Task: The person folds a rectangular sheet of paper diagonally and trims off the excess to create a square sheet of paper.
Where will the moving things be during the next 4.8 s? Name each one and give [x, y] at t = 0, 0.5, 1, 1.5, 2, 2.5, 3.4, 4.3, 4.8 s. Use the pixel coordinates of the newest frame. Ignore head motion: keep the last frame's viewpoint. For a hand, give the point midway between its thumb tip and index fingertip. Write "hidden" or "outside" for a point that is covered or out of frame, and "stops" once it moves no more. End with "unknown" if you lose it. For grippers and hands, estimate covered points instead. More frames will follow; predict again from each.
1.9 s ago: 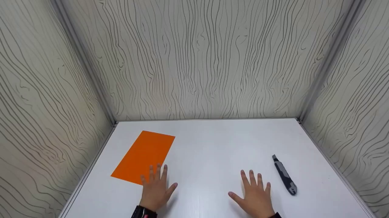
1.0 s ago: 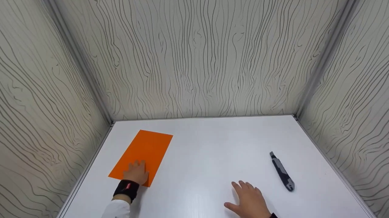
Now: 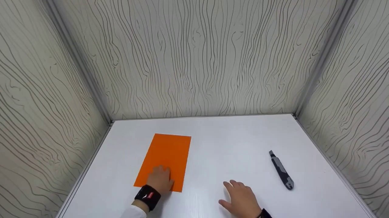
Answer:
orange paper sheet: [165, 161] [183, 169] [202, 176] [204, 176] [206, 183] [212, 184] stops
left hand: [176, 180] [198, 190] [211, 194] [213, 196] [209, 194] [218, 200] stops
right hand: [227, 198] [221, 195] [215, 198] [216, 200] [224, 202] [233, 200] [231, 205] [232, 201] [230, 206]

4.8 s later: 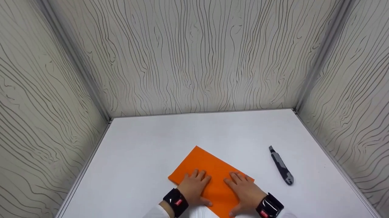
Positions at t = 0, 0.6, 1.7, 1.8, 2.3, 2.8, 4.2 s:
orange paper sheet: [212, 179] [207, 172] stops
left hand: [218, 195] [214, 189] [209, 186] [207, 185] [206, 175] [214, 176] [216, 182]
right hand: [230, 202] [235, 189] [235, 188] [234, 185] [236, 176] [233, 176] [230, 177]

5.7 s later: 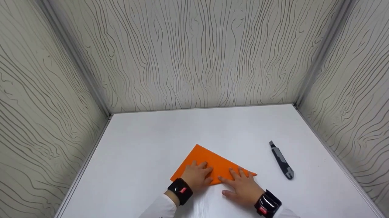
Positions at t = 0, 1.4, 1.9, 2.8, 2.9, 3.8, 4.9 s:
left hand: [218, 178] [218, 179] [217, 181] [217, 181] [217, 181] [213, 190] [223, 197]
right hand: [224, 190] [230, 178] [230, 178] [227, 187] [227, 191] [226, 195] [233, 193]

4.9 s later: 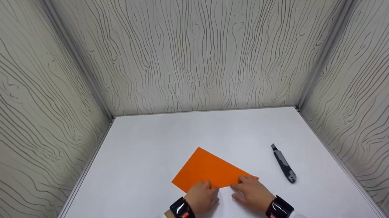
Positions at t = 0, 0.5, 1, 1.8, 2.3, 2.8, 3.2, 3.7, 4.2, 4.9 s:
left hand: [225, 200] [226, 202] [226, 203] [220, 205] [215, 211] [214, 211] [213, 210] [213, 210] [214, 208] [217, 186]
right hand: [234, 197] [238, 196] [242, 196] [246, 195] [249, 195] [251, 196] [251, 193] [251, 195] [249, 193] [242, 204]

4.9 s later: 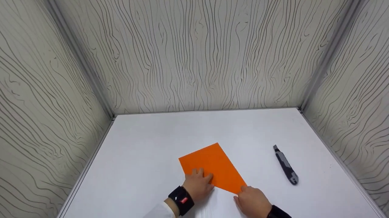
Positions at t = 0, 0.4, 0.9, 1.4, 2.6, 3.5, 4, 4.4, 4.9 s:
orange paper sheet: [212, 168] [219, 173] [223, 176] [224, 177] [224, 176] [227, 170] [227, 168] stops
left hand: [218, 186] [224, 186] [228, 191] [225, 190] [216, 186] [209, 165] [212, 165] [211, 165] [209, 164]
right hand: [243, 205] [238, 201] [233, 178] [231, 176] [233, 173] [237, 163] [243, 157] [242, 162] [241, 161]

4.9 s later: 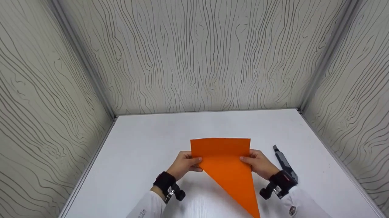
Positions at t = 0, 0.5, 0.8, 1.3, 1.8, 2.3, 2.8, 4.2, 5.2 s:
orange paper sheet: [228, 166] [235, 173] [234, 174] [231, 176] [233, 178] [233, 179] [231, 181] stops
left hand: [209, 163] [208, 163] [206, 163] [208, 164] [212, 165] [213, 168] [214, 170] [223, 171] [219, 170]
right hand: [241, 160] [243, 159] [245, 163] [245, 165] [244, 166] [246, 162] [241, 169] [225, 170] [234, 171]

